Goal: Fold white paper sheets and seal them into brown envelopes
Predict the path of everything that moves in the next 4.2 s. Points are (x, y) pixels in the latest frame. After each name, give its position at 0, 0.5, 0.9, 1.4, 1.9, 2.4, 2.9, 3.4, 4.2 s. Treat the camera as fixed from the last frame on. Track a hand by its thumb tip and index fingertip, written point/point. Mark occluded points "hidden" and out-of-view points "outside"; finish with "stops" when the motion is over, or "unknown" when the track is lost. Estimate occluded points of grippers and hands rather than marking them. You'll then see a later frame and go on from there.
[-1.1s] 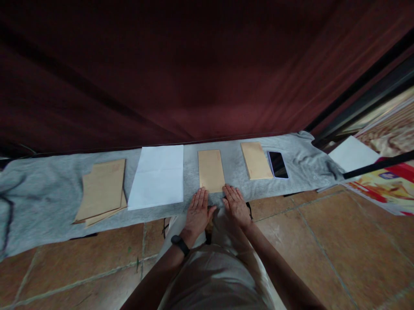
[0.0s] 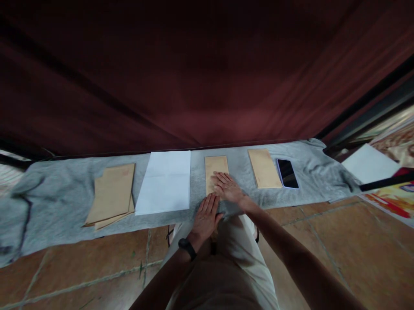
left hand: (222, 214)/(218, 198) (221, 214)/(219, 198) (222, 214)/(218, 199) (219, 216)/(215, 200) (224, 218)/(222, 201) (217, 219)/(212, 202) (218, 215)/(212, 201) (211, 206)/(212, 197) unknown
right hand: (216, 188)/(212, 179) (215, 170)/(212, 163) (213, 194)/(209, 184) (228, 212)/(224, 197) (227, 213)/(225, 199) (233, 213)/(231, 199) (225, 211)/(222, 199) (233, 203)/(233, 194) (230, 192)/(234, 194)

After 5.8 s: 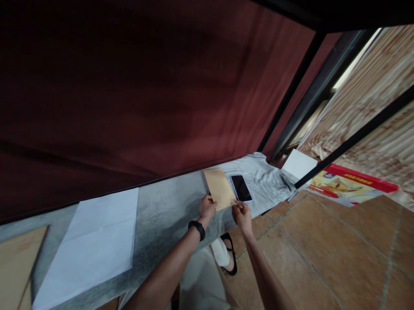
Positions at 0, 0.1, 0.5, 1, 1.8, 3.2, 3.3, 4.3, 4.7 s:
brown envelope: (220, 188) (220, 188) (219, 189) (213, 194) stops
white paper sheet: (98, 239) (98, 239) (98, 239) (98, 239) (91, 247) (152, 244) (154, 243) (162, 181) (175, 222)
left hand: (217, 204)/(216, 201) (217, 203)/(216, 201) (215, 205)/(215, 201) (166, 252)/(169, 237) (98, 289)/(87, 277) (121, 254)/(118, 251) (122, 252)/(122, 252) (126, 209)/(121, 211) (142, 231)/(150, 225)

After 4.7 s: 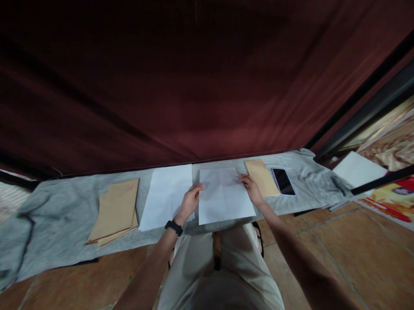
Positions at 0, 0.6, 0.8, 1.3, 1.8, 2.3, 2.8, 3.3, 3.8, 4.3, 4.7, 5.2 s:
white paper sheet: (224, 195) (220, 197) (220, 192) (221, 194) (220, 193) (222, 196) (222, 199) (222, 205) (221, 196) (220, 191) (220, 190) (219, 188)
left hand: (199, 195)/(205, 192) (209, 203)/(213, 193) (225, 213)/(224, 201) (225, 220)/(225, 206) (224, 229)/(225, 209) (202, 226)/(215, 217) (204, 228)/(213, 225) (197, 224)/(213, 213) (201, 212)/(206, 211) (202, 207)/(204, 210) (202, 205)/(203, 208) (201, 202)/(202, 201)
right hand: (241, 185)/(238, 183) (227, 198)/(222, 190) (218, 203)/(212, 196) (218, 183)/(215, 176) (226, 193)/(223, 184) (250, 214)/(241, 205) (251, 214)/(239, 206) (247, 215)/(237, 209) (244, 206)/(238, 202) (242, 199)/(240, 201) (241, 196)/(241, 201) (239, 193)/(239, 198)

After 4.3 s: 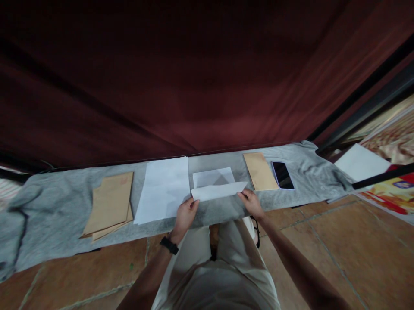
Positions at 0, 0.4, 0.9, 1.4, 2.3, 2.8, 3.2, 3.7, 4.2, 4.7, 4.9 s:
left hand: (198, 201)/(199, 204) (198, 199)/(198, 202) (197, 196)/(198, 196) (197, 195)/(195, 190) (197, 195)/(193, 186) (197, 196)/(194, 187) (201, 195)/(203, 187) (225, 197)/(221, 184) (223, 203)/(223, 190) (217, 204)/(216, 191) (209, 204)/(205, 190)
right hand: (238, 193)/(236, 196) (237, 190)/(238, 195) (236, 188)/(236, 193) (236, 187)/(235, 186) (236, 188)/(235, 183) (236, 188)/(236, 183) (235, 188)/(237, 183) (235, 188)/(235, 183) (212, 191)/(207, 186) (218, 183)/(215, 175) (222, 183)/(220, 175)

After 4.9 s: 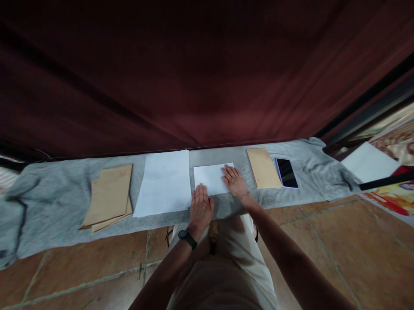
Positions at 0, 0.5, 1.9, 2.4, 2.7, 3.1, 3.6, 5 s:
left hand: (210, 200)/(206, 185) (219, 180)/(214, 169) (213, 188)/(210, 175) (207, 189)/(203, 178) (220, 185)/(217, 173) (218, 180)/(215, 169) (209, 183)/(205, 172) (217, 205)/(214, 191)
right hand: (223, 178)/(221, 170) (224, 178)/(222, 170) (215, 181)/(213, 172) (228, 181)/(227, 171) (229, 181)/(229, 171) (229, 181)/(229, 171) (230, 181)/(229, 171) (233, 191)/(231, 181)

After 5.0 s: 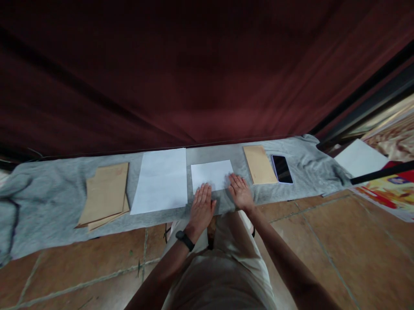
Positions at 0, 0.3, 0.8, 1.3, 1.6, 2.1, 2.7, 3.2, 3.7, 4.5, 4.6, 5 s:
white paper sheet: (212, 177) (212, 176) (213, 175) (214, 162) (213, 179) stops
left hand: (213, 201)/(211, 188) (220, 202)/(218, 189) (219, 201)/(217, 187) (214, 173)/(216, 170) (206, 182)/(212, 179) (210, 183)/(216, 179) (220, 192)/(222, 190) (218, 178)/(217, 170) (210, 179)/(206, 169) (213, 179)/(212, 168) (212, 179)/(209, 168) (206, 184)/(201, 174)
right hand: (229, 188)/(228, 178) (230, 186)/(232, 176) (229, 179)/(232, 183) (229, 172)/(224, 170) (235, 181)/(236, 175) (231, 185)/(230, 175) (229, 184)/(226, 174) (216, 183)/(214, 172) (225, 179)/(226, 170) (216, 176)/(215, 169) (218, 176)/(218, 168) (232, 176)/(235, 167)

